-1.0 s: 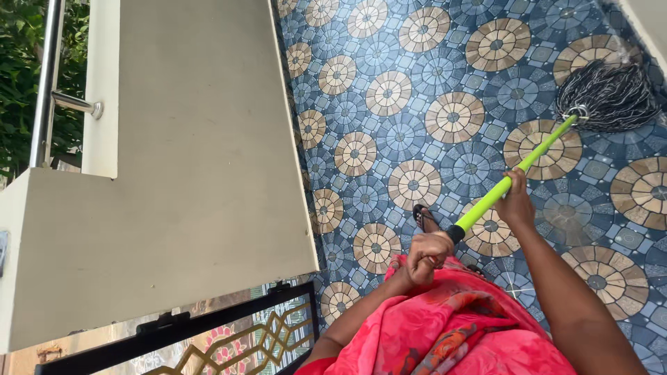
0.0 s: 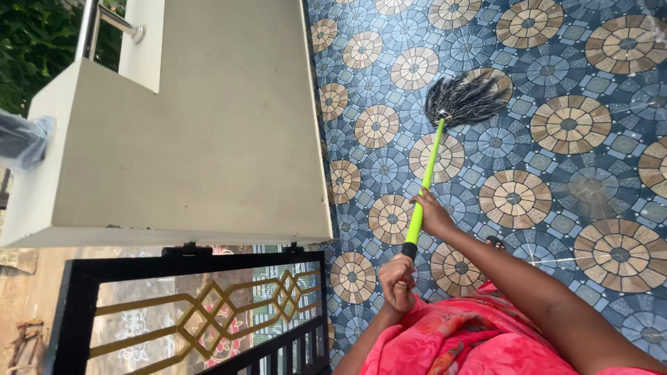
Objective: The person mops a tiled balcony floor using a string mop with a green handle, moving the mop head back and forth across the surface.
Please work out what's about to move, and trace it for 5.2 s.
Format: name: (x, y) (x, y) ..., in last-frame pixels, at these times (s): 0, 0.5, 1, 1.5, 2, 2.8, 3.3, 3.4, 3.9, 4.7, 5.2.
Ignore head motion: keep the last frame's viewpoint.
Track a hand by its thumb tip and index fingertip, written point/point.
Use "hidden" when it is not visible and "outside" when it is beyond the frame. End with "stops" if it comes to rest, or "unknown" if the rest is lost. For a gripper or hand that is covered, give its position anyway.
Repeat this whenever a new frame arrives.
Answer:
string mop with green handle: (432, 159) (328, 262) (375, 267) (552, 196) (549, 138) (342, 115) (322, 85) (333, 81) (371, 62) (294, 8) outside
left hand: (403, 277)/(407, 285) outside (241, 349)/(252, 355) (433, 244)/(429, 251) (465, 212)/(459, 220) (325, 170)/(326, 170) (276, 157)/(278, 160) (276, 150)/(278, 153) (295, 118)/(294, 121) (252, 34)/(254, 37) (287, 2)/(286, 6)
right hand: (415, 215)/(411, 201) (319, 307)/(311, 295) (355, 291)/(349, 278) (483, 230)/(511, 194) (473, 197)/(495, 160) (355, 170)/(343, 148) (335, 142)/(322, 126) (340, 139)/(329, 121) (359, 126)/(362, 99) (294, 63)/(293, 54) (328, 20)/(329, 8)

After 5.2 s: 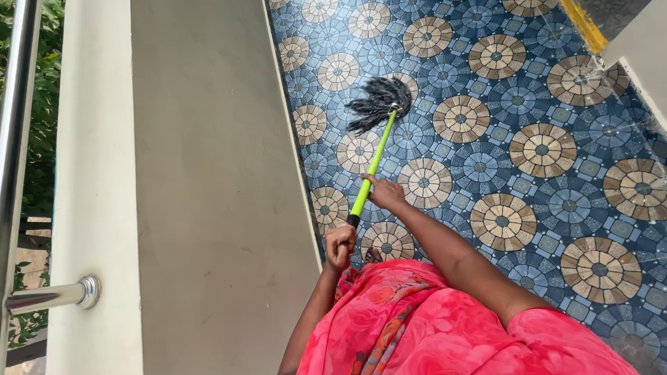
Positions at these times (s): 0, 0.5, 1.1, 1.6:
string mop with green handle: (379, 151) (453, 163) (398, 173) (304, 183)
left hand: (349, 245)/(347, 249) (364, 217)/(363, 217) (307, 248)/(305, 250) (260, 265)/(263, 270)
right hand: (366, 196)/(364, 178) (415, 197)/(431, 175) (369, 219)/(378, 194) (302, 224)/(298, 206)

